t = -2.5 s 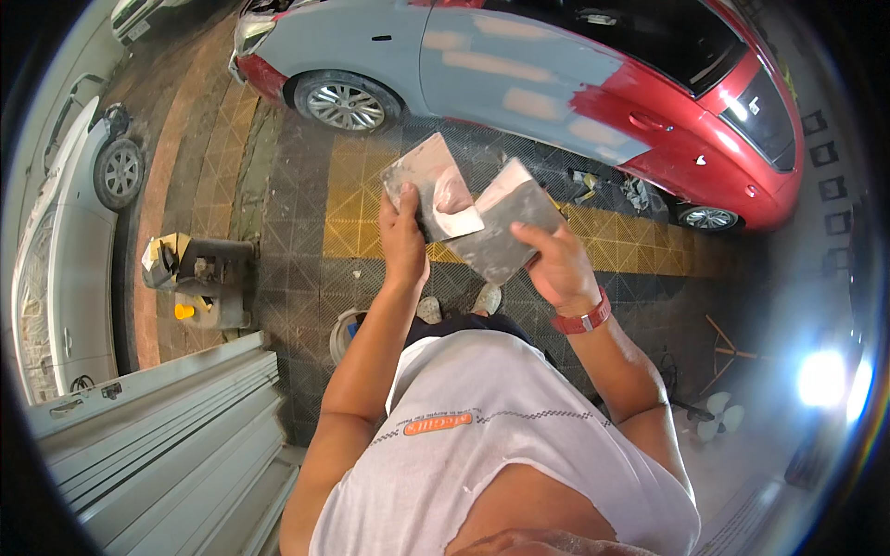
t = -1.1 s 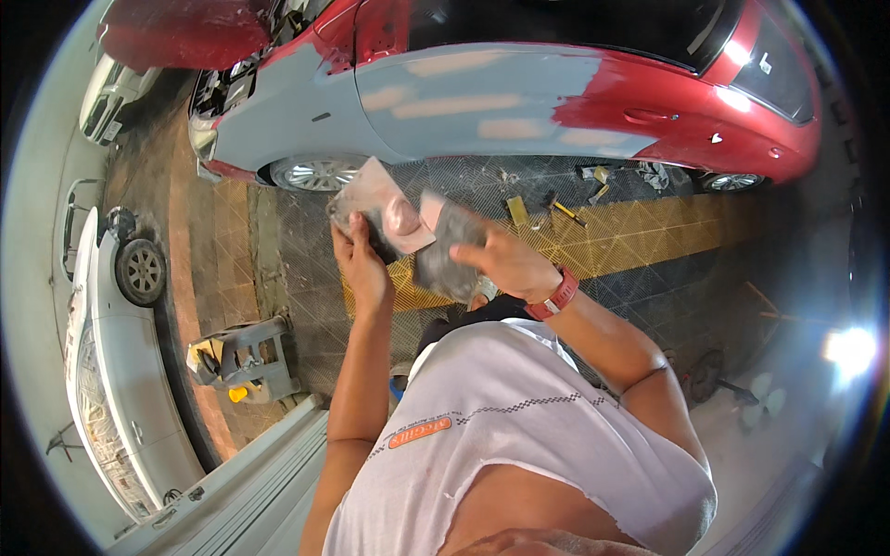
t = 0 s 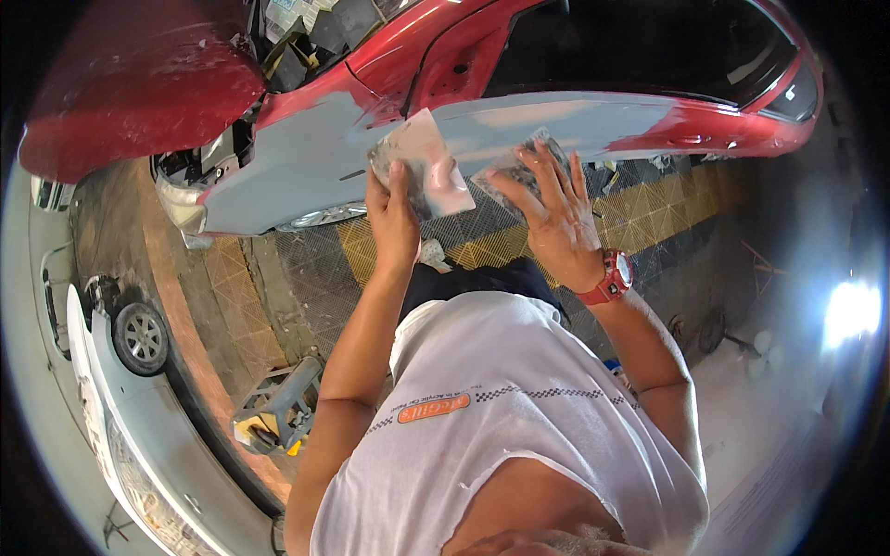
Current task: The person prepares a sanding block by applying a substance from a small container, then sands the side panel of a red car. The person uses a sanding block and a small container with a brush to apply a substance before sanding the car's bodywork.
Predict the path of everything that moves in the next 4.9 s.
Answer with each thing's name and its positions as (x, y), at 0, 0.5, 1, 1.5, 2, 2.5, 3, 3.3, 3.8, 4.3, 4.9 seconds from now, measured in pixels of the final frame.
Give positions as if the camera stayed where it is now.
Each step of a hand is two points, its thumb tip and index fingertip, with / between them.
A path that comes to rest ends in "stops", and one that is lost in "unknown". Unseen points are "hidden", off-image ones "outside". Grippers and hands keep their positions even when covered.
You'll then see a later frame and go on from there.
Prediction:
metal plate with pink filler blob: (423, 167) (366, 177) (382, 205) (376, 206) (374, 204) (378, 202) (383, 200) stops
dark metal filler spreader: (523, 175) (521, 182) (503, 128) (505, 125) (522, 127) (533, 124) (548, 119) (558, 130) (574, 127) (590, 121) (596, 118)
left hand: (399, 163)/(394, 144) (340, 170)/(344, 158) (354, 198)/(367, 187) (350, 196)/(362, 187) (349, 196)/(361, 185) (355, 193)/(366, 185) (360, 191)/(370, 183) stops
right hand: (533, 202)/(493, 172) (507, 199)/(501, 170) (472, 145)/(473, 123) (473, 136)/(473, 114) (489, 139)/(492, 117) (502, 137)/(505, 115) (519, 132)/(523, 108) (529, 141)/(532, 118) (548, 136)/(552, 112) (564, 131)/(569, 108) (572, 130)/(579, 106)

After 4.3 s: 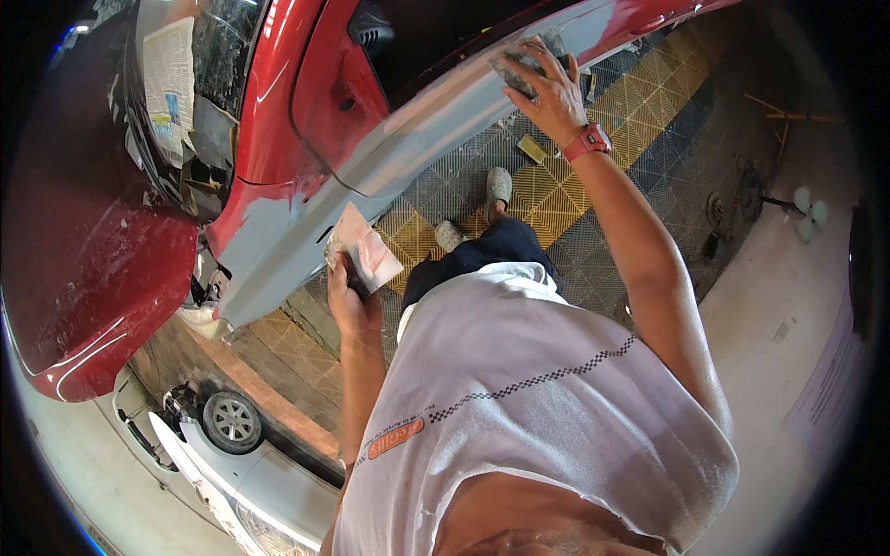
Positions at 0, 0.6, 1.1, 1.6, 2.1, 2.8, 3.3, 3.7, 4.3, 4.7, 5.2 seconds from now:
metal plate with pink filler blob: (363, 250) (363, 252) (363, 251) (364, 250) (366, 251) (382, 210) (342, 212) (324, 222) (341, 265) (344, 266) (349, 262)
dark metal filler spreader: (530, 63) (536, 55) (547, 53) (502, 70) (503, 72) (429, 196) (384, 226) (393, 211) (435, 136) (422, 136) (423, 133)
left hand: (337, 255)/(342, 238) (336, 257)/(343, 239) (337, 255)/(342, 238) (338, 257)/(344, 240) (339, 258)/(346, 241) (350, 215)/(352, 192) (320, 221)/(326, 197) (309, 235)/(303, 212) (317, 271)/(325, 251) (321, 272)/(327, 252) (325, 266)/(332, 246)
right hand: (507, 87)/(499, 59) (516, 80)/(510, 50) (529, 73)/(523, 45) (481, 102)/(472, 75) (481, 100)/(472, 73) (444, 221)/(397, 202) (428, 253)/(373, 246) (426, 245)/(366, 254) (416, 164)/(404, 139) (406, 165)/(391, 142) (399, 164)/(387, 138)

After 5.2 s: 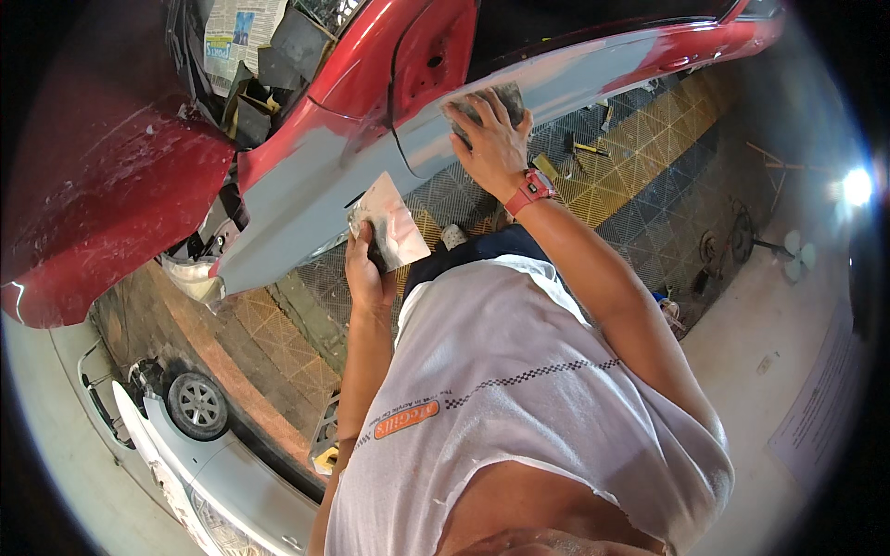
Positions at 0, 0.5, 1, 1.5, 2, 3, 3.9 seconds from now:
dark metal filler spreader: (484, 113) (482, 112) (504, 103) (500, 108) (495, 113) (475, 120) (499, 105)
right hand: (455, 137)/(449, 109) (454, 135)/(447, 108) (478, 129)/(471, 101) (481, 136)/(473, 108) (470, 141)/(464, 112) (456, 150)/(451, 121) (475, 133)/(471, 104)

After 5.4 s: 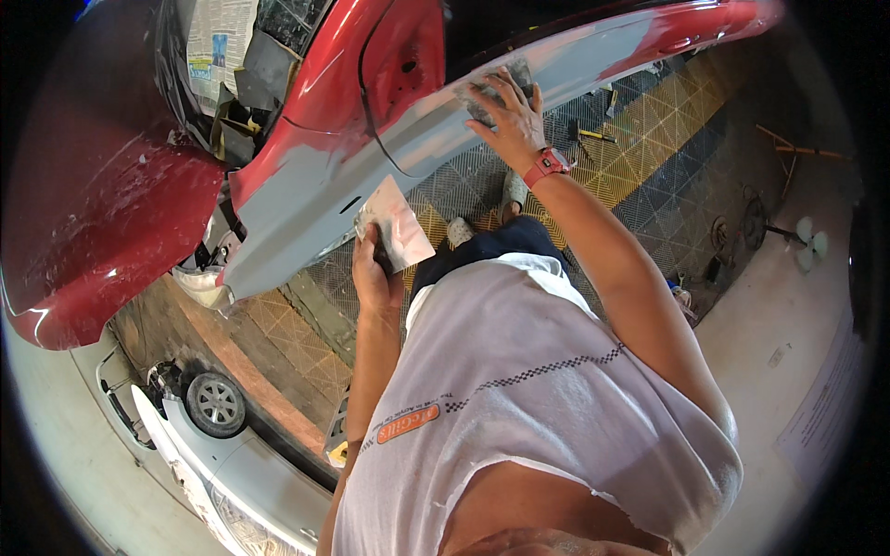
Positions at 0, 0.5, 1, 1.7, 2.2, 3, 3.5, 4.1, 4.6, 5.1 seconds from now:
metal plate with pink filler blob: (394, 225) (392, 221) (394, 217) (401, 208) (411, 191) (449, 153) (474, 134) (401, 182) (365, 192) (367, 239)
dark metal filler spreader: (495, 92) (522, 77) (543, 76) (564, 61) (581, 54) (592, 76) (534, 118) (451, 188) (464, 223) (477, 124)
left hand: (370, 227)/(377, 210) (369, 222)/(375, 205) (371, 219)/(377, 203) (375, 209)/(385, 194) (385, 192)/(394, 177) (421, 152)/(424, 139) (452, 126)/(441, 120) (369, 179)/(381, 162) (338, 196)/(341, 177) (340, 238)/(352, 223)
right hand: (473, 121)/(469, 90) (498, 101)/(496, 70) (519, 98)/(518, 67) (541, 80)/(541, 50) (562, 75)/(562, 43) (583, 94)/(585, 65) (536, 146)/(502, 125) (463, 222)/(420, 198) (478, 239)/(431, 230) (449, 141)/(446, 113)

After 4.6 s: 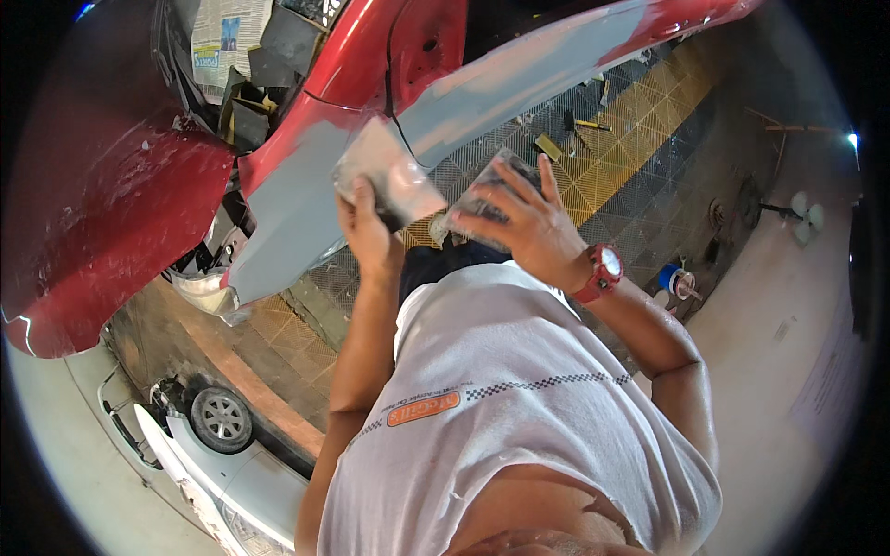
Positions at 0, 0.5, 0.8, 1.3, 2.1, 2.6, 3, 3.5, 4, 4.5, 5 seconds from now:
metal plate with pink filler blob: (388, 175) (388, 227) (379, 227) (381, 219) (384, 211) stops
dark metal filler spreader: (495, 200) (497, 107) (477, 96) (483, 96) (500, 81) (500, 82) (494, 94) (492, 88) (475, 89) (512, 85) (510, 87)
left hand: (360, 179)/(361, 161) (359, 227)/(371, 212) (353, 225)/(364, 209) (354, 218)/(361, 198) (356, 209)/(362, 192) (357, 206)/(363, 189) stops
right hand: (509, 217)/(463, 208) (469, 124)/(466, 97) (453, 121)/(445, 96) (456, 119)/(448, 94) (477, 108)/(468, 82) (479, 109)/(469, 83) (478, 122)/(467, 96) (470, 116)/(461, 88) (454, 120)/(446, 91) (489, 110)/(483, 82) (493, 114)/(485, 87)

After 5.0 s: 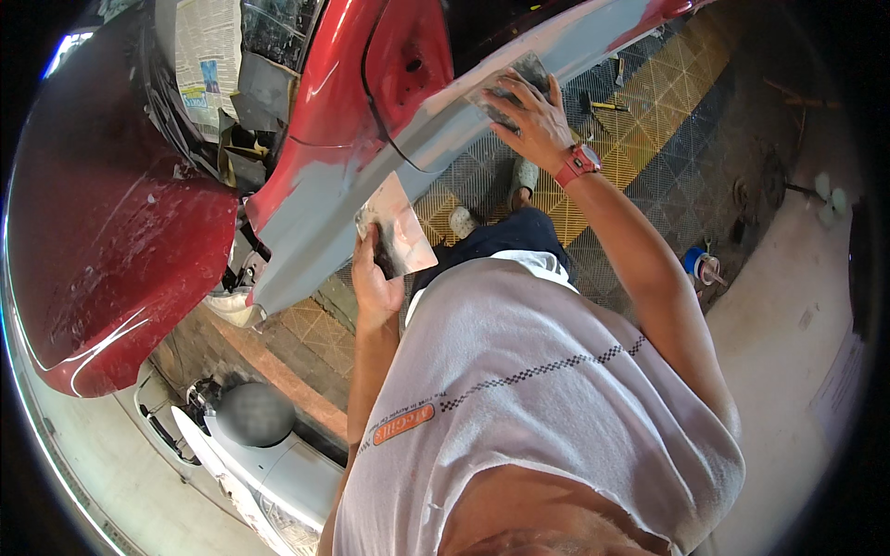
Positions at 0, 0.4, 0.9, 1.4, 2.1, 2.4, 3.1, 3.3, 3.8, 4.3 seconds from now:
metal plate with pink filler blob: (396, 228) (400, 226) (401, 224) (404, 217) (405, 209) (410, 201) (420, 185) (423, 177) (434, 169) (443, 158)
dark metal filler spreader: (510, 90) (507, 82) (541, 64) (539, 71) (559, 78) (565, 48) (560, 52) (564, 65) (591, 35) (588, 38)
left hand: (369, 229)/(374, 208) (373, 225)/(379, 206) (375, 223)/(379, 204) (376, 217)/(382, 199) (373, 208)/(384, 191) (378, 200)/(388, 182) (388, 186)/(396, 170) (390, 180)/(398, 164) (401, 165)/(412, 150) (410, 157)/(418, 144)
right hand: (496, 121)/(484, 94) (486, 112)/(474, 83) (522, 94)/(512, 65) (522, 102)/(511, 74) (538, 101)/(530, 72) (546, 72)/(538, 42) (542, 80)/(530, 52) (551, 93)/(540, 67) (575, 59)/(567, 31) (573, 63)/(563, 32)

